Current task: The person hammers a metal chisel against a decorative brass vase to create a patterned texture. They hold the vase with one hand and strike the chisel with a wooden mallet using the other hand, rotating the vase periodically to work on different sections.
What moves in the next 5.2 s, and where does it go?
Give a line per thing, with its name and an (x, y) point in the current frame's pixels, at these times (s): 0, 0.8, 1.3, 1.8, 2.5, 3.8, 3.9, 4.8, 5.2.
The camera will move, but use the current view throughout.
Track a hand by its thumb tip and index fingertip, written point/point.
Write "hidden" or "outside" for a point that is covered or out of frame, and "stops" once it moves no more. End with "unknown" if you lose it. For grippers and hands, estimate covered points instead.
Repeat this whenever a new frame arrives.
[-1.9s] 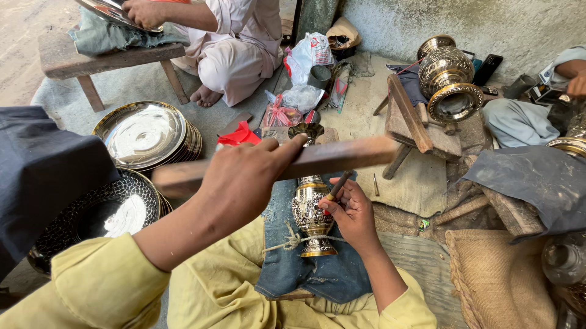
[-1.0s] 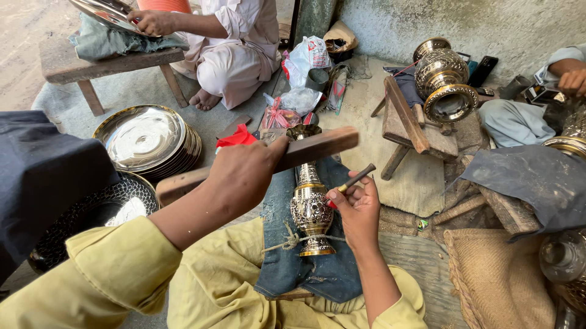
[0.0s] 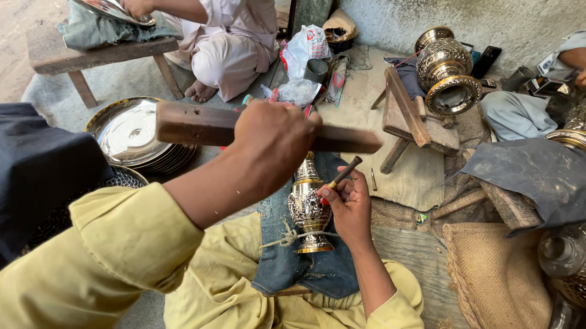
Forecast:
wooden mallet stick: (266, 133) (261, 133) (276, 138) (258, 132) (273, 183) (209, 184) (218, 204) (202, 183) (209, 183)
small metal chisel: (341, 178) (339, 177) (338, 177) (339, 178) (335, 167) (291, 179) stops
left hand: (299, 139)/(304, 131) (293, 139)/(297, 129) (292, 139)/(301, 125) (290, 135)/(307, 109) (292, 223)/(282, 196) (223, 216)/(200, 174) (213, 220)/(211, 178) (224, 213)/(196, 175) (222, 214)/(199, 174)
right hand: (324, 188)/(337, 169) (323, 188)/(336, 168) (323, 188)/(336, 167) (322, 188)/(337, 170) (323, 184)/(328, 163) (299, 198)/(286, 172) stops

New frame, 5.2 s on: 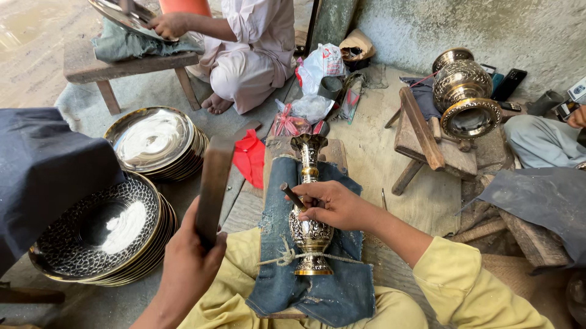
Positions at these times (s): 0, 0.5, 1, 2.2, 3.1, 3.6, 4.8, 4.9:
wooden mallet stick: (211, 201) (214, 236) (225, 252) (233, 223) (237, 219) (237, 238) (227, 250) (219, 244)
small metal chisel: (296, 200) (298, 201) (314, 194) (314, 202) (314, 206) (313, 207) (310, 219) (343, 199)
left hand: (222, 234)/(202, 191) (214, 248)/(220, 203) (220, 264)/(235, 217) (228, 240)/(234, 189) (249, 237)/(229, 195) (229, 257)/(237, 203) (219, 264)/(217, 225) (212, 279)/(203, 235)
right hand: (304, 218)/(289, 197) (303, 222)/(293, 203) (316, 217)/(306, 196) (320, 220)/(307, 201) (319, 224)/(309, 209) (320, 222)/(310, 211) (317, 231)/(310, 216) (338, 211)/(337, 198)

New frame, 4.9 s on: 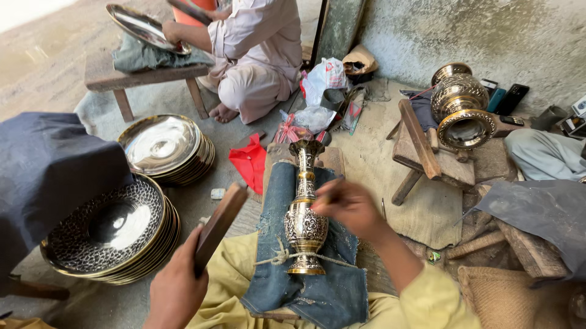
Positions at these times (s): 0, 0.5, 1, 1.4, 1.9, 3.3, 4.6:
wooden mallet stick: (211, 239) (195, 266) (201, 272) (202, 226) (220, 196) (220, 186) (213, 184)
small metal chisel: (328, 197) (441, 320) (436, 310) (318, 181) (289, 181) stops
left hand: (202, 273)/(195, 230) (194, 300)/(184, 262) (209, 303)/(202, 267) (212, 253)/(201, 222) (206, 217)/(217, 182) (210, 200)/(223, 170) (208, 192)/(219, 164)
right hand: (323, 209)/(322, 197) (420, 306)/(430, 301) (419, 310)/(431, 293) (309, 197)/(313, 178) (290, 200)/(283, 170) (289, 200)/(284, 175) (289, 199)/(284, 178)

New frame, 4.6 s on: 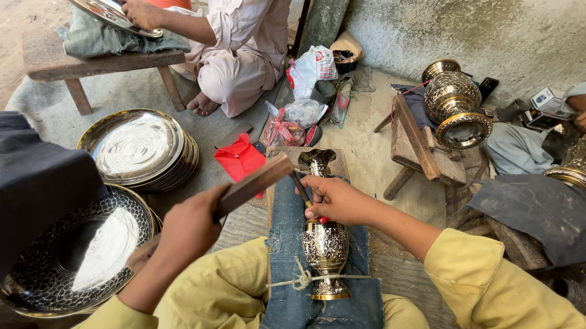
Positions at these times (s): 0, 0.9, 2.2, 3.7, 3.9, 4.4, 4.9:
wooden mallet stick: (222, 205) (223, 192) (229, 180) (241, 168) (244, 167) (247, 172) (230, 180)
small metal chisel: (305, 195) (306, 198) (312, 197) (319, 192) stops
left hand: (217, 214)/(226, 182) (223, 219)/(221, 173) (238, 209)/(236, 169) (239, 197)/(241, 153) (241, 194)/(244, 152) (234, 195)/(253, 163) (235, 180)/(259, 155)
right hand: (306, 217)/(297, 194) (308, 219)/(300, 196) (313, 220)/(305, 198) (318, 214)/(311, 193) stops

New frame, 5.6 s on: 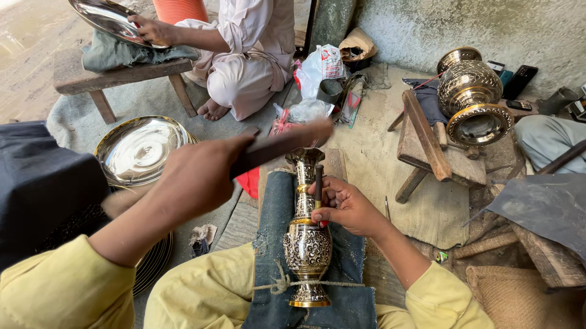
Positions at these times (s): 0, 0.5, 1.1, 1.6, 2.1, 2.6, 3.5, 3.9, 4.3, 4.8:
wooden mallet stick: (227, 164) (250, 150) (238, 161) (261, 148) (247, 156) (236, 150) (250, 140) (260, 149) (294, 139) (283, 148)
small metal chisel: (319, 193) (322, 193) (328, 193) (330, 193) (334, 191) (335, 190) (337, 190) (337, 191) (340, 189) (342, 193)
left hand: (225, 170)/(255, 135) (242, 171)/(259, 129) (242, 162)/(262, 147) (252, 159)/(267, 129) (268, 154)/(276, 147) (272, 145)/(271, 150) (285, 139)/(288, 142) (291, 147)/(292, 149) (293, 146)/(306, 134) (305, 156)/(311, 151)
right hand: (315, 215)/(311, 194) (317, 215)/(315, 194) (323, 213)/(319, 194) (325, 213)/(321, 194) (328, 211)/(324, 190) (329, 210)/(325, 190) (331, 210)/(327, 189) (332, 210)/(328, 190) (334, 211)/(330, 191) (339, 211)/(335, 189)

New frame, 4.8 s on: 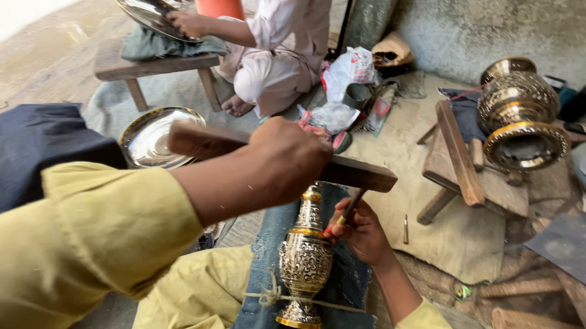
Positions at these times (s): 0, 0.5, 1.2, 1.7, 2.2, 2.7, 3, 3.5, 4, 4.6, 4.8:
wooden mallet stick: (282, 159) (200, 216) hidden hidden hidden (213, 320) (168, 260) (195, 211) (190, 203) stops
small metal chisel: (346, 212) (372, 231) hidden hidden (338, 294) (288, 201) (281, 208) (273, 206) stops
slender engraved brass vase: (305, 254) (305, 254) (277, 249) (275, 265) (270, 267) stops
left hand: (304, 169)/(311, 165) (185, 233)/(200, 198) outside/(282, 320) outside/(271, 316) (227, 323)/(228, 307) (178, 328)/(188, 301) (166, 301)/(172, 262) (185, 241)/(193, 205) (187, 224)/(199, 190) stops
right hand: (340, 231)/(339, 207) (359, 243)/(365, 227) (306, 321)/(302, 307) outside/(303, 322) (329, 311)/(325, 289) (276, 221)/(281, 196) (278, 234)/(279, 196) (274, 234)/(268, 194) (272, 234)/(269, 197) stops

